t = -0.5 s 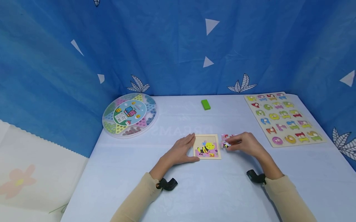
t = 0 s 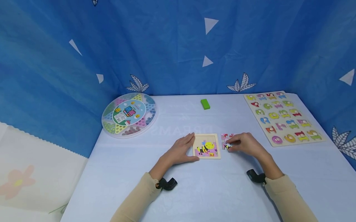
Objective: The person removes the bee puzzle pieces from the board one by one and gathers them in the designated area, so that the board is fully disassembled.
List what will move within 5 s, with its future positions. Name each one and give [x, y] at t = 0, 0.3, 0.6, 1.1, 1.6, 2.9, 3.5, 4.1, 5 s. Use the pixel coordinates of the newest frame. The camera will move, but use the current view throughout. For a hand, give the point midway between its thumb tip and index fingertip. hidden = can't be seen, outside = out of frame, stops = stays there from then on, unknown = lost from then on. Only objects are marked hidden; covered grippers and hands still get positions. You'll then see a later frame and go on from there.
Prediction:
right hand: [228, 148] [228, 148] [228, 148] [225, 145] [208, 145] [204, 146] stops

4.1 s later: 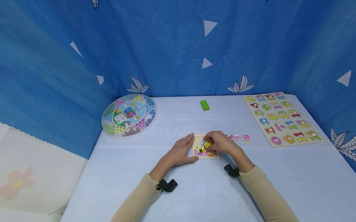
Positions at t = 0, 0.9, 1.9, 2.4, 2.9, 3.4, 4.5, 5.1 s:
puzzle piece with blue wing and yellow-black stripes: [205, 145] [205, 144] [210, 145] [216, 146] [224, 148] [234, 147] [238, 147] [238, 147]
right hand: [205, 147] [205, 146] [211, 148] [217, 148] [224, 149] [235, 148] [239, 149] [239, 148]

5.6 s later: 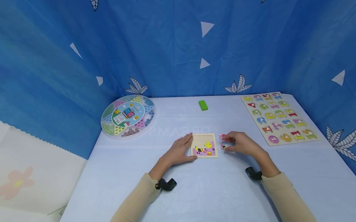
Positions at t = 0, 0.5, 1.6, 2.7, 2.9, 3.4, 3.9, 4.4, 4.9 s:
puzzle piece with yellow bee face: [210, 146] [210, 146] [209, 145] [210, 143] [209, 143] [214, 145] [222, 146] [228, 146] [238, 147]
right hand: [224, 146] [212, 147] [209, 148] [210, 146] [210, 146] [215, 148] [223, 149] [229, 148] [240, 148]

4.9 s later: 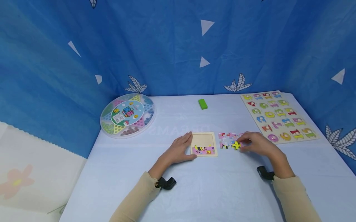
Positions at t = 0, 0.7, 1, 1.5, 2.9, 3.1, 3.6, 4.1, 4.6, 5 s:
puzzle piece with yellow bee face: [238, 146] [246, 145] stops
right hand: [239, 147] [246, 146] [246, 147] [245, 147] [205, 146] [199, 148] [195, 151] stops

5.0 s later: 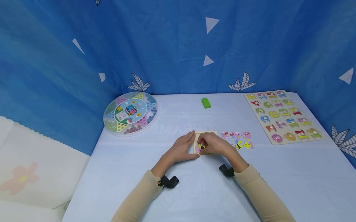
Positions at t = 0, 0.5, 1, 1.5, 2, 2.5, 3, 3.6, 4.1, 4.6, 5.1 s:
pink corner puzzle piece with bee tail: [201, 147] [199, 148] [199, 148] [200, 148] [200, 149] [209, 150] [216, 150] [227, 154] [228, 156] stops
right hand: [199, 151] [199, 151] [199, 152] [199, 151] [200, 151] [209, 152] [217, 153] [227, 156] stops

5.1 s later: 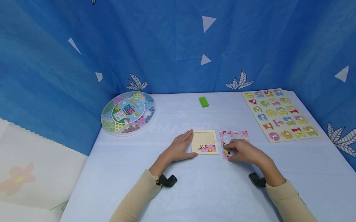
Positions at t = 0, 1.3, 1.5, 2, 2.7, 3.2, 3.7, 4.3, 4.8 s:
pink edge puzzle piece with bee legs: [203, 149] [204, 148] [204, 148] [204, 149] [204, 148] [205, 148] [206, 149] [214, 147] [221, 148]
right hand: [226, 156] [202, 150] [202, 151] [202, 152] [202, 152] [203, 151] [205, 152] [212, 150] [220, 151]

